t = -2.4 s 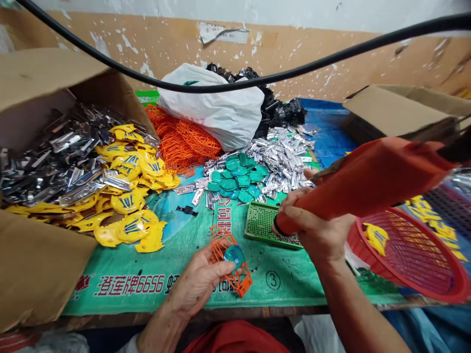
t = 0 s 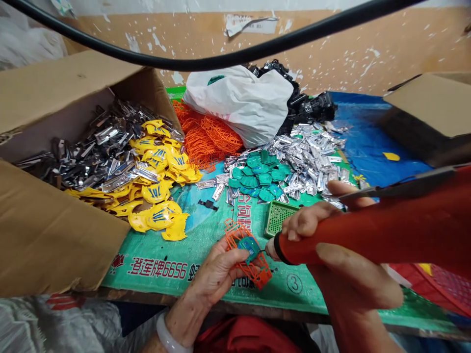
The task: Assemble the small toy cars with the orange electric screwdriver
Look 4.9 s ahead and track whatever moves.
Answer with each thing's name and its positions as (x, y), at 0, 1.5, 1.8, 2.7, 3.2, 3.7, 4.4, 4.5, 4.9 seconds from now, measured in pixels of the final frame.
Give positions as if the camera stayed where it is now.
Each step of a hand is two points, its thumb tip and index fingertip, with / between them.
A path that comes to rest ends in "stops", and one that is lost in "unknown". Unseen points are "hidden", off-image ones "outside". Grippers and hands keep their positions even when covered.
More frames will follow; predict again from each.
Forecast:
orange electric screwdriver: (383, 226) hidden (415, 191) (420, 193) (372, 229) (362, 228) (376, 244) (381, 243) (394, 221)
left hand: (252, 252)/(251, 235) (255, 254)/(255, 241) (255, 253)/(254, 240) (251, 247)/(253, 236) (253, 249)/(258, 240) stops

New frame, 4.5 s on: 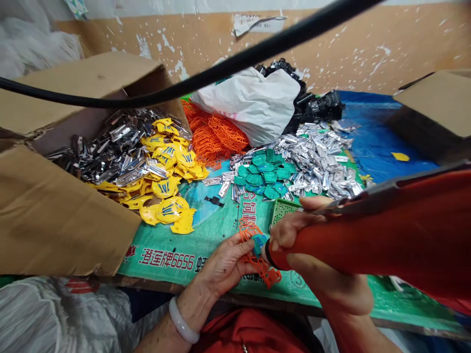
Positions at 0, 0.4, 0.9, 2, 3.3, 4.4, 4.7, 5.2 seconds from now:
orange electric screwdriver: (383, 233) (403, 215) (378, 96) stops
orange toy car frame with teal roof: (259, 253) (260, 254) (230, 251) (226, 246) (234, 220) (230, 218) stops
chrome side strip: hidden hidden hidden (241, 224) (240, 239) (243, 229) hidden hidden
left hand: (260, 244)/(264, 239) (258, 242)/(262, 236) (236, 249)/(235, 232) (232, 244)/(229, 224) (235, 248)/(247, 231) (226, 246)/(245, 234) (226, 249)/(245, 239) (225, 253)/(244, 243)
right hand: (295, 237)/(297, 213) (336, 219)/(361, 171) unknown

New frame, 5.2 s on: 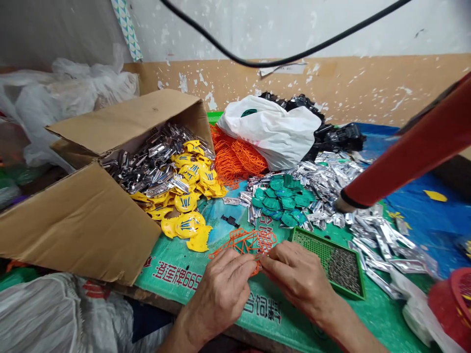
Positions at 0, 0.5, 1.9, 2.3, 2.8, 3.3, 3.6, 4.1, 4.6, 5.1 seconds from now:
orange electric screwdriver: (416, 147) (416, 147) (416, 147) (416, 147) (416, 147) (416, 147) (449, 139) (455, 197) (435, 218) (423, 216)
orange toy car frame with teal roof: (247, 244) (250, 244) (242, 245) (246, 251) (253, 274) (255, 279) (258, 277) (259, 283) (266, 281) (266, 281)
chrome side strip: hidden hidden hidden (253, 269) (259, 273) (256, 274) (258, 270) (262, 270) (268, 272) (269, 272)
left hand: (240, 278)/(261, 270) (238, 266)/(243, 264) (236, 265)/(243, 269) (242, 271)/(250, 276) (263, 278)/(262, 290) (265, 271)/(260, 279) (269, 271)/(265, 279) (271, 270)/(268, 278) (275, 269)/(269, 281) (275, 269)/(269, 281)
right hand: (263, 263)/(258, 262) (271, 261)/(261, 258) (265, 263)/(255, 261) (259, 267)/(256, 271) (258, 276)/(260, 279) (405, 163)/(413, 144) (332, 191)/(347, 175) (334, 217)/(350, 221) (328, 229)/(342, 228) (324, 228)/(335, 228)

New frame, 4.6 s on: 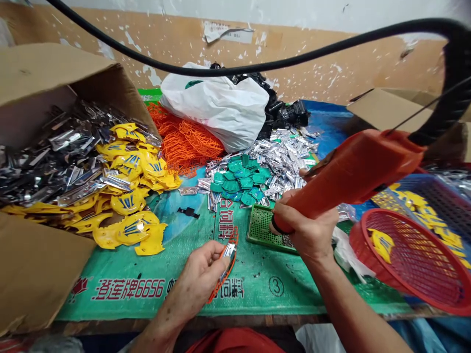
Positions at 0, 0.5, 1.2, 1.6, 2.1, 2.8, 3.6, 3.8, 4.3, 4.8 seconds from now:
orange electric screwdriver: (346, 176) (338, 176) (368, 162) (334, 203) (312, 201) (318, 201) (352, 200) (379, 174) (349, 183) (343, 186)
left hand: (233, 253)/(229, 265) (233, 252)/(229, 265) (236, 255)/(234, 259) (236, 259)/(235, 260) (238, 258)/(236, 260) (238, 262)/(235, 264) (235, 257)/(235, 257) (229, 251)/(230, 247) (228, 257)/(229, 247) (230, 256)/(228, 234)
right hand: (274, 203)/(286, 199) (271, 203)/(281, 200) (281, 198)/(288, 197) (271, 220)/(288, 210) (252, 227)/(282, 170) (242, 235)/(256, 232) (264, 229)/(287, 182) (286, 209)/(298, 202) (272, 211)/(280, 217) (268, 213)/(280, 215)

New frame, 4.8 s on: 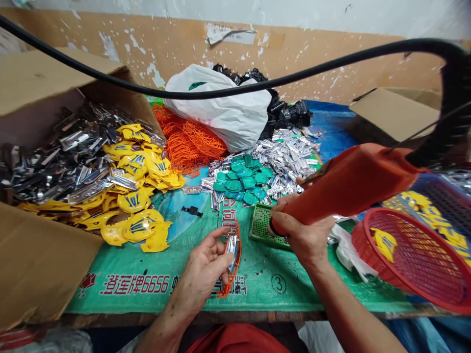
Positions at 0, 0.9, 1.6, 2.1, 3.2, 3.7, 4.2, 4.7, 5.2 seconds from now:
orange electric screwdriver: (346, 184) hidden hidden hidden (297, 244) hidden (258, 175) stops
orange toy car frame with teal roof: (231, 263) (231, 271) (231, 271) (233, 272) (232, 276) (230, 267) (215, 253) (196, 256) (174, 261)
chrome side strip: (231, 251) (236, 255) (238, 257) (239, 259) (235, 253) (233, 255) (198, 251) hidden hidden
left hand: (234, 253)/(232, 232) (236, 247)/(245, 236) (240, 247)/(251, 238) (242, 246)/(249, 241) (239, 246)/(243, 243) (235, 249)/(236, 236) (205, 243)/(206, 233) (170, 234)/(186, 232) (154, 242)/(166, 240)
right hand: (272, 211)/(283, 214) (273, 243)/(298, 191) (258, 249)/(282, 182) (257, 259)/(282, 188) (236, 255)/(244, 242) (282, 204)/(312, 164) unknown

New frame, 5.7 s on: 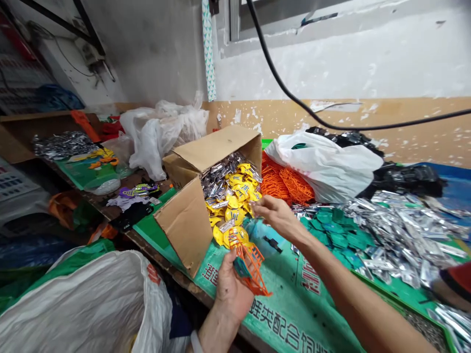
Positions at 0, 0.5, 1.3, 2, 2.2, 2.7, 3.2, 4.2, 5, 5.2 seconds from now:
orange toy car frame with teal roof: (250, 267) (282, 285) (326, 300) (330, 302) (327, 297) (337, 304) (339, 310) (345, 331) (349, 339) (350, 341)
chrome side strip: hidden hidden hidden hidden hidden hidden hidden (342, 301) (345, 309) (349, 311)
chrome side strip: (252, 208) (305, 294) (334, 308) (338, 321) (341, 321) (350, 337) (348, 342) outside outside outside
left hand: (238, 247)/(242, 251) (278, 270)/(279, 268) (320, 312)/(328, 328) (326, 323)/(342, 325) (331, 321)/(339, 323) (336, 331)/(340, 324) (333, 339)/(333, 329) outside/(337, 351) outside outside
right hand: (251, 208)/(251, 213) (306, 299)/(305, 275) (335, 309)/(341, 312) (344, 326)/(352, 332) (345, 326)/(357, 331) (363, 342)/(364, 341) (368, 349)/(368, 347) outside outside outside

